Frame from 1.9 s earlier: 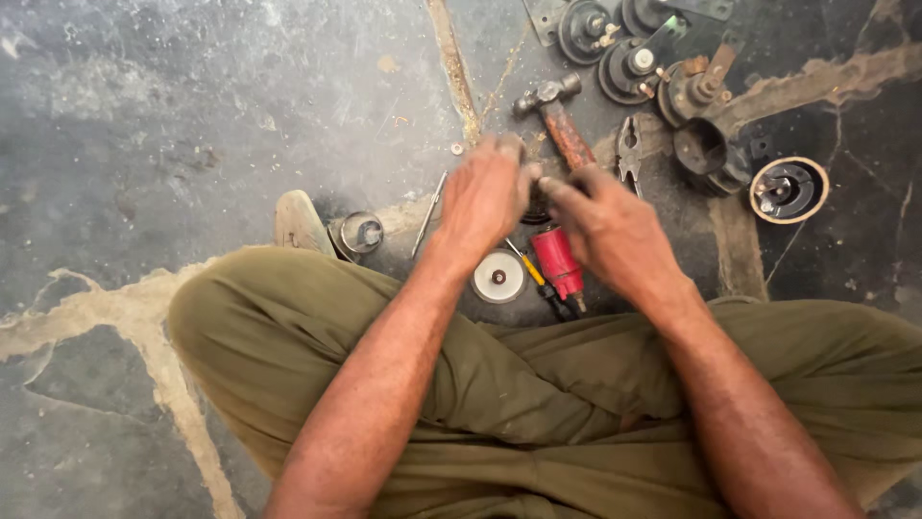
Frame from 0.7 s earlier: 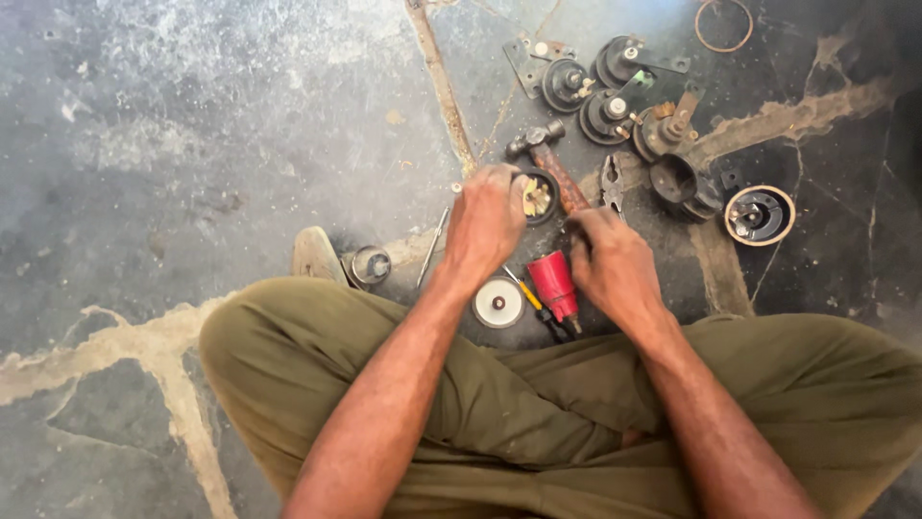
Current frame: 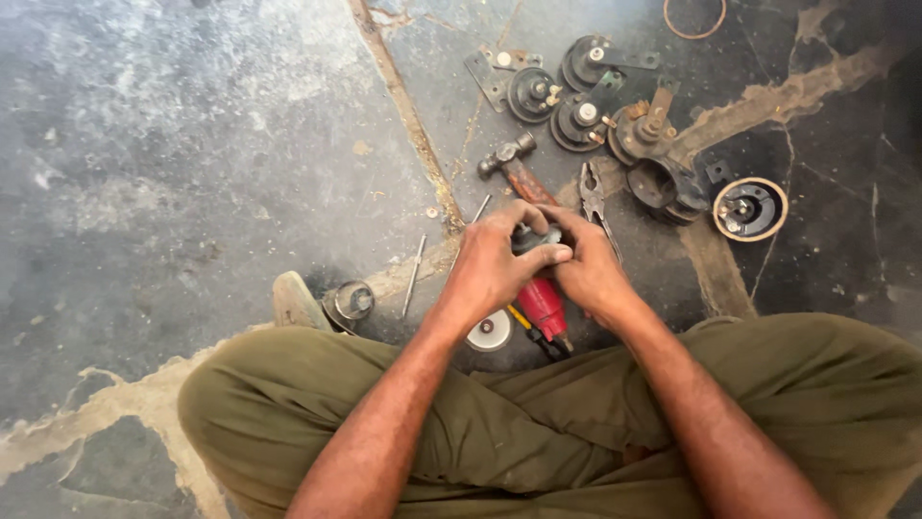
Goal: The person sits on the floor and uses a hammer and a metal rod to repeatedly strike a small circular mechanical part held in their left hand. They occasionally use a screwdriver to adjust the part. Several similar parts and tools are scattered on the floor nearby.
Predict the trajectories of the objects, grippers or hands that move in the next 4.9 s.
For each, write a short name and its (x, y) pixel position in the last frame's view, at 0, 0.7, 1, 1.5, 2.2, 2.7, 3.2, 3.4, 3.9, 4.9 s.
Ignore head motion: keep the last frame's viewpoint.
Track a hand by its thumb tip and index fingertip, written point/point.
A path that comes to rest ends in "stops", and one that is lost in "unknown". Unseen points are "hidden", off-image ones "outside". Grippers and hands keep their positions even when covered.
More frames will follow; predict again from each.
round black housing with brass insert: (536, 239) (460, 244) (383, 212) (369, 219) (393, 239) (444, 246) (424, 242) (403, 225) (507, 242) (429, 231)
yellow and black screwdriver: (526, 326) (526, 326) (526, 326) (526, 326) (542, 296) (468, 314) (455, 270) (474, 299) (537, 282) (502, 295)
left hand: (564, 254)/(535, 227) (409, 197)/(470, 199) (322, 193)/(359, 158) (317, 196)/(340, 161) (344, 200)/(386, 191) (402, 197)/(441, 207) (383, 199)/(409, 206) (357, 195)/(398, 181) (531, 261)/(505, 189) (363, 195)/(442, 196)
right hand: (552, 257)/(535, 209) (528, 310)/(507, 288) (561, 301)/(543, 268) (552, 350)/(523, 305) (545, 334)/(558, 296) (482, 372)/(475, 322) (476, 343)/(460, 281) (480, 336)/(494, 297) (538, 301)/(534, 259) (512, 328)/(522, 283)

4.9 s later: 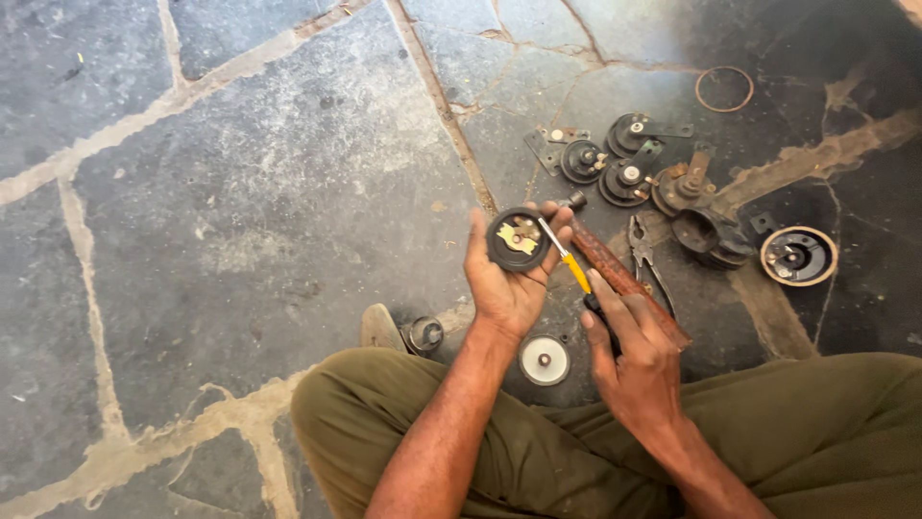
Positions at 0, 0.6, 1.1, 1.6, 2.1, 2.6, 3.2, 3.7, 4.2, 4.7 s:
round black housing with brass insert: (517, 239) (507, 236) (527, 248) (517, 248) (534, 257) (530, 275) (541, 272) (557, 280) (570, 287) (566, 289)
yellow and black screwdriver: (579, 277) (553, 296) (568, 304) (572, 329) (584, 343) stops
dark metal punch rod: (520, 292) (520, 292) (520, 292) (520, 292) (520, 292) (581, 297) (591, 279) (573, 268) (564, 264) (557, 255)
left hand: (469, 213)/(528, 211) (471, 213)/(510, 196) (511, 222)/(524, 218) (518, 255)/(512, 233) (512, 266)/(532, 237) (525, 283)/(530, 248) (527, 275)/(541, 248) (543, 283)/(565, 259) (574, 274)/(569, 265) (571, 264)/(573, 256)
right hand: (587, 314)/(595, 274) (567, 341)/(567, 298) (577, 334)/(581, 295) (587, 351)/(586, 338) (564, 288)/(552, 268) (607, 305)/(601, 288) (604, 293)/(596, 267) (591, 274)/(581, 254) (589, 274)/(563, 240) (637, 287)/(657, 268)

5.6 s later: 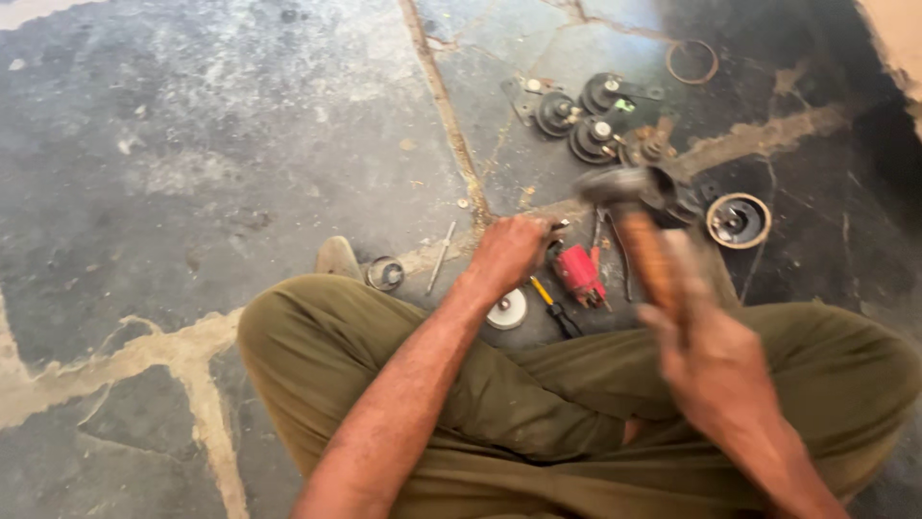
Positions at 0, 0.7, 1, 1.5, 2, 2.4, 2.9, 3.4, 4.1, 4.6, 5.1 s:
round black housing with brass insert: (549, 241) (556, 242) (554, 238) (552, 242) (547, 245) (548, 242) (549, 235) (549, 235) (548, 231) (552, 231) (565, 226)
wooden-handled ball-peen hammer: (655, 271) (666, 286) (632, 274) (651, 276) (643, 262) (631, 231) (660, 219) (647, 233) (681, 234) (669, 188) (660, 188)
dark metal punch rod: (553, 228) (558, 229) (553, 227) (550, 232) (535, 221) (537, 230) (526, 209) (620, 259) (630, 260) (616, 219) (612, 212)
left hand: (553, 236)/(554, 229) (558, 235)/(555, 233) (557, 239)/(542, 239) (559, 239)/(544, 241) (553, 234)/(554, 226) (550, 242)/(543, 231) (543, 220)/(537, 217) (592, 280)/(592, 267) (545, 259)/(535, 222) (569, 265)/(548, 244) (557, 253)/(565, 199)
right hand: (645, 305)/(679, 227) (659, 330)/(695, 263) (640, 336)/(661, 264) (648, 325)/(679, 250) (653, 312)/(674, 243) (636, 263)/(649, 215) (662, 244)/(664, 211) (613, 263)/(633, 238) (639, 264)/(663, 244) (628, 208)/(651, 197) (623, 219)/(646, 201)

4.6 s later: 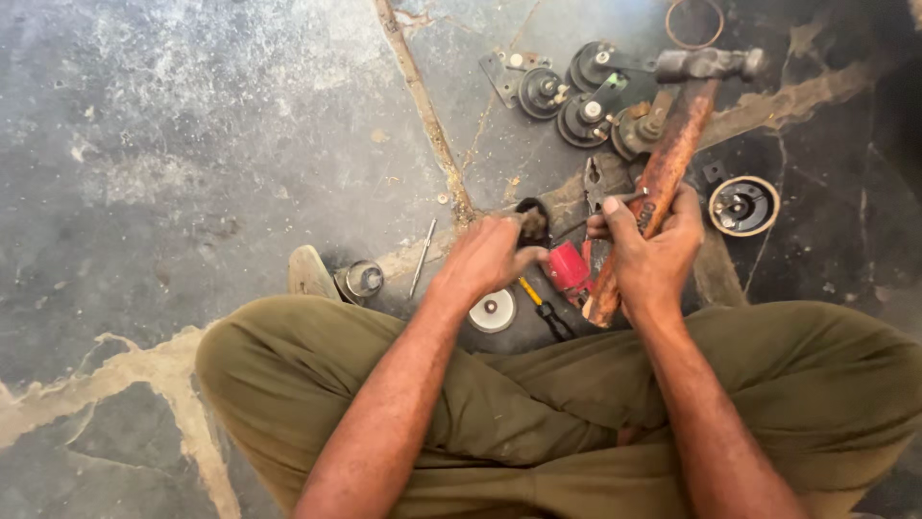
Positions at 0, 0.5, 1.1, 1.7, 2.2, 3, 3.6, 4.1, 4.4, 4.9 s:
round black housing with brass insert: (529, 222) (543, 216) (541, 225) (540, 226) (538, 233) (537, 237) (544, 242) stops
wooden-handled ball-peen hammer: (660, 176) (650, 175) (614, 158) (585, 162) (573, 170) (690, 198) (690, 255) (613, 274) (712, 277) (696, 273)
dark metal punch rod: (598, 215) (595, 207) (572, 193) (560, 202) (549, 197) (537, 197) (553, 218) (542, 223) (548, 216) (549, 215)
left hand: (548, 257)/(526, 232) (536, 242)/(544, 182) (529, 243)/(533, 201) (544, 228)/(553, 197) (552, 216)/(557, 196) (548, 215)/(543, 210) (554, 229)/(554, 216) (553, 229)/(548, 226) (554, 229)/(542, 227) (555, 231)/(538, 233)
right hand: (613, 198)/(639, 184) (608, 208)/(634, 187) (580, 190)/(608, 162) (562, 201)/(579, 164) (555, 211)/(577, 170) (653, 239)/(688, 197) (659, 311)/(713, 214) (619, 314)/(651, 230) (666, 324)/(751, 237) (638, 313)/(675, 251)

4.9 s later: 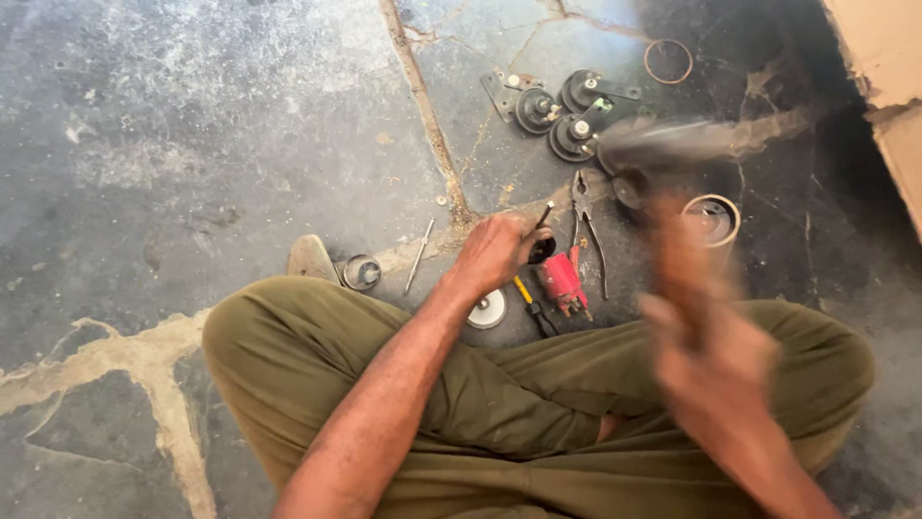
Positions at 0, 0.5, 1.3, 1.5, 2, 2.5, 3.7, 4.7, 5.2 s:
wooden-handled ball-peen hammer: (681, 259) (711, 243) (598, 202) (606, 199) (653, 190) (602, 211) (583, 218) (607, 301) (642, 307)
dark metal punch rod: (540, 221) (535, 211) (552, 231) (577, 226) (581, 214) (566, 229) (556, 245) (550, 241) (551, 236)
left hand: (546, 234)/(530, 237) (544, 227)/(534, 224) (541, 234)/(548, 221) (550, 251)/(547, 212) (544, 260)/(531, 202) (545, 254)/(531, 210) (539, 256)/(535, 209) (534, 242)/(551, 234) (531, 242)/(542, 235)
right hand: (632, 297)/(664, 241) (684, 291)/(753, 206) (566, 225)/(586, 192) (573, 224)/(602, 190) (610, 210)/(639, 186) (578, 228)/(594, 196) (564, 250)/(575, 211) (596, 336)/(640, 275) (618, 343)/(668, 291)

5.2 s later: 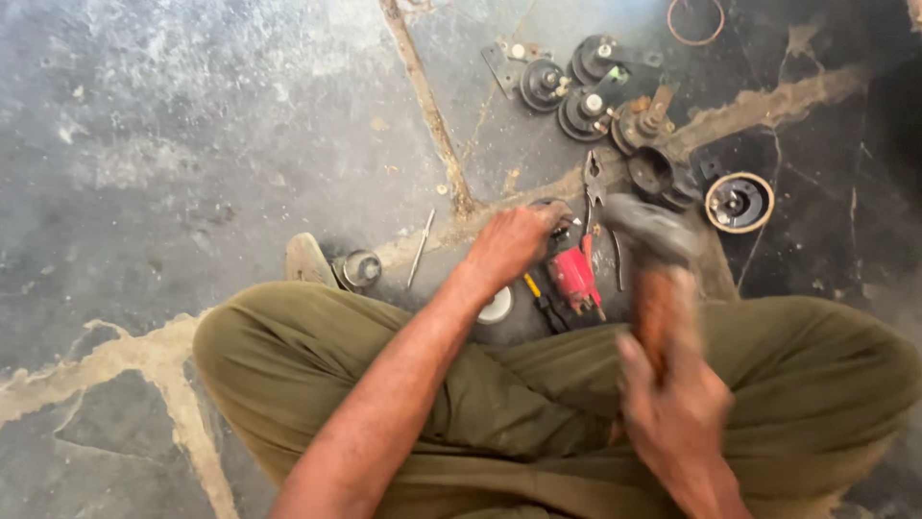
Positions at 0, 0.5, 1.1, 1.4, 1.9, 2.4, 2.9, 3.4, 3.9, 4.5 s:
wooden-handled ball-peen hammer: (658, 310) (708, 357) (630, 310) (631, 313) (607, 309) (619, 284) (622, 267) (665, 218) (649, 230) (617, 284)
dark metal punch rod: (565, 223) (572, 227) (566, 231) (537, 186) (556, 226) (571, 253) (571, 247) (593, 228) (583, 228) (549, 210)
left hand: (543, 230)/(555, 221) (545, 227)/(558, 218) (548, 222)/(559, 213) (545, 194)/(547, 189) (558, 234)/(558, 217) (560, 244)/(551, 202) (536, 253)/(560, 182) (539, 241)/(553, 189) (534, 231)/(550, 208) (528, 225)/(541, 203)
right hand: (631, 348)/(688, 293) (646, 348)/(715, 301) (607, 329)/(657, 273) (610, 326)/(659, 273) (594, 322)/(633, 267) (587, 287)/(627, 262) (589, 264)/(626, 242) (632, 224)/(660, 198) (614, 230)/(646, 204) (599, 309)/(656, 235)

